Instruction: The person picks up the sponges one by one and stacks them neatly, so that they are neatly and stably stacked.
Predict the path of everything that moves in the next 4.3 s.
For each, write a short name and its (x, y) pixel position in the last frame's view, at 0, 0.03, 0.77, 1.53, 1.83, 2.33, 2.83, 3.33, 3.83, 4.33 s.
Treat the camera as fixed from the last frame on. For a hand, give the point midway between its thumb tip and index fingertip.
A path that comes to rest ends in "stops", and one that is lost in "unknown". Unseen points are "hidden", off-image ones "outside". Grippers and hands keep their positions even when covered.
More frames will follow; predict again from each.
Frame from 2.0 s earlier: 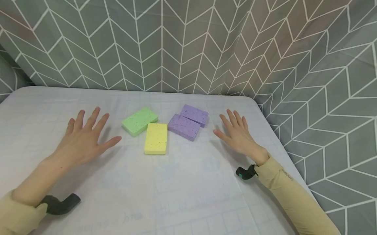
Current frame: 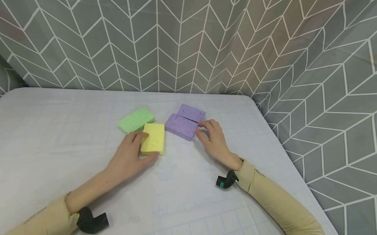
yellow sponge: (153, 138) (153, 138) (154, 138) (154, 138) (153, 137) (153, 137) (152, 136) (151, 135) (150, 133) (149, 132)
left hand: (149, 146) (149, 146) (154, 144) (153, 143) (152, 144) (151, 142) (147, 138) (146, 138) stops

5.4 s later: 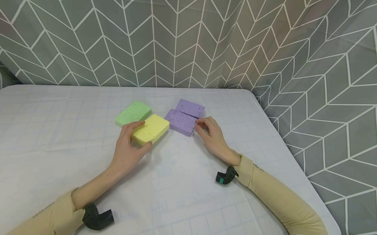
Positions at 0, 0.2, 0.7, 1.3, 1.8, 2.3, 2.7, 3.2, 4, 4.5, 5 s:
yellow sponge: (151, 130) (151, 130) (152, 130) (154, 130) (155, 131) (156, 131) (157, 131) (158, 133) (161, 135) (164, 138) (166, 140)
left hand: (145, 134) (145, 133) (145, 133) (146, 133) (147, 134) (148, 135) (148, 135) (149, 136) (152, 138) (155, 141) (155, 142)
right hand: (195, 125) (195, 125) (195, 125) (194, 126) (193, 128) (190, 130) (188, 133) (185, 136) (182, 138) (181, 141) (180, 142)

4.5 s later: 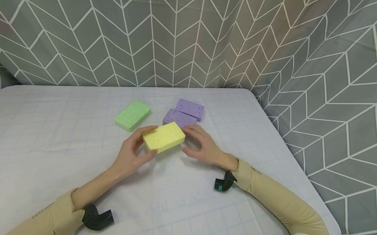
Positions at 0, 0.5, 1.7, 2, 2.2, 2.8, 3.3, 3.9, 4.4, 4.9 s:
yellow sponge: (164, 138) (165, 140) (168, 145) (169, 146) (169, 146) (169, 146) (169, 145) (170, 147) stops
left hand: (154, 141) (155, 142) (156, 147) (157, 148) (158, 148) (158, 147) (157, 147) (158, 148) stops
right hand: (180, 140) (180, 141) (180, 143) (180, 144) (179, 144) (180, 144) (179, 144) (178, 145) (178, 147) unknown

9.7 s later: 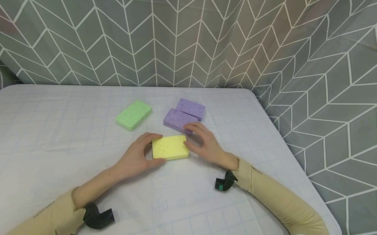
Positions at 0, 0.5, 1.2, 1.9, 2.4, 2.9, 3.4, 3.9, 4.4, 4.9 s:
right hand: (182, 136) (184, 134) (186, 130) (189, 128) (190, 127) stops

